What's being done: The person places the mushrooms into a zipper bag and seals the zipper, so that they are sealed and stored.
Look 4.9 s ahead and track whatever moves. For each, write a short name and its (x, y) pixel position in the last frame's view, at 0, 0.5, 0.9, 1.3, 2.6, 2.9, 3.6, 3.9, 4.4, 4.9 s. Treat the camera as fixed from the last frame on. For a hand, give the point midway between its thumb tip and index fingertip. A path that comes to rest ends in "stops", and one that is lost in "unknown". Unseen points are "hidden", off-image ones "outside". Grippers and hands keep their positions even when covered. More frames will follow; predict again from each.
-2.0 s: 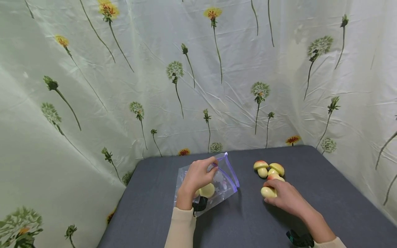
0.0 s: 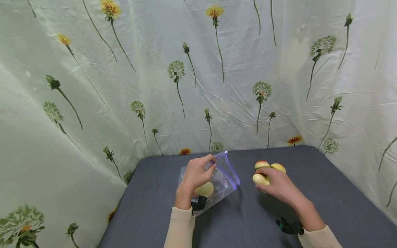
yellow toy mushroom with reddish cap: (262, 180) (258, 177) (255, 174) (252, 174) (239, 172) (237, 172) (236, 173) (235, 174) (233, 174) (232, 174)
right hand: (254, 182) (251, 180) (247, 177) (244, 176) (232, 171) (231, 171) (229, 170) (229, 172) stops

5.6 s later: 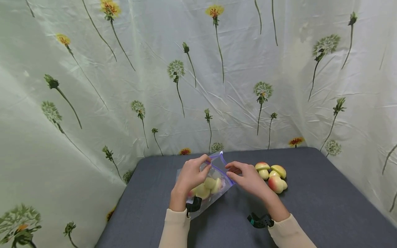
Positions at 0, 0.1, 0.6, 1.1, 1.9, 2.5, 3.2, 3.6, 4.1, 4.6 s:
right hand: (224, 172) (225, 172) (230, 170) (237, 169) (263, 172) (275, 179) (276, 187) (276, 188) stops

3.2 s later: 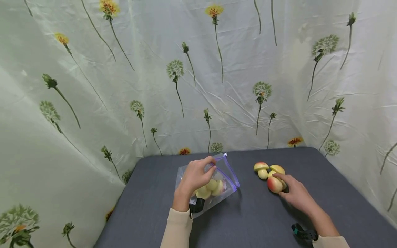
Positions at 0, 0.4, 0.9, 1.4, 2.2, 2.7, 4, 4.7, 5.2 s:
yellow toy mushroom with reddish cap: (277, 185) (276, 187) (276, 188) (276, 189) (275, 189) (274, 186) (264, 176) (249, 172) (238, 172)
right hand: (275, 186) (275, 188) (274, 189) (274, 189) (272, 190) (271, 188) (261, 176) (245, 172) (235, 172)

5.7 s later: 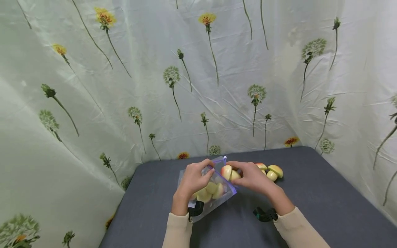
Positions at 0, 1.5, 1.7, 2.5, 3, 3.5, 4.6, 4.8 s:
yellow toy mushroom with reddish cap: (230, 174) (213, 181) (212, 182) hidden hidden hidden hidden hidden
right hand: (227, 174) (215, 174) (213, 176) (231, 171) (252, 167) (264, 169) (268, 178) (269, 180)

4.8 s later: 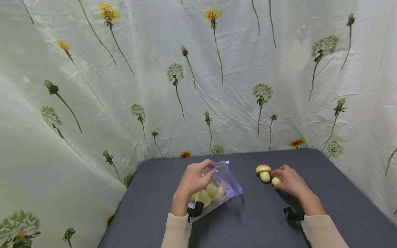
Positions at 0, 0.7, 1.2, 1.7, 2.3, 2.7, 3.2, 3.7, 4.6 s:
yellow toy mushroom with reddish cap: (279, 179) (280, 181) (282, 181) (282, 178) (281, 173) (279, 172) (273, 172) (268, 172) (252, 172)
right hand: (272, 183) (276, 186) (276, 185) (276, 181) (273, 176) (270, 174) (265, 173) (260, 173) (245, 172)

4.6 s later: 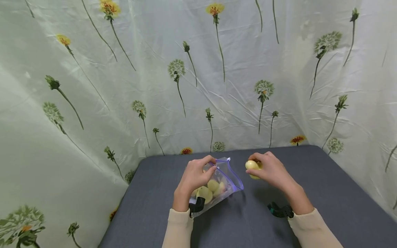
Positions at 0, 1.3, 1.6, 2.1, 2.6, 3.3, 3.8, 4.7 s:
yellow toy mushroom with reddish cap: (254, 168) (226, 175) (224, 177) (213, 187) hidden hidden hidden hidden
right hand: (247, 169) (223, 171) (222, 171) (217, 175) (221, 172) (243, 163) (255, 162) (262, 166)

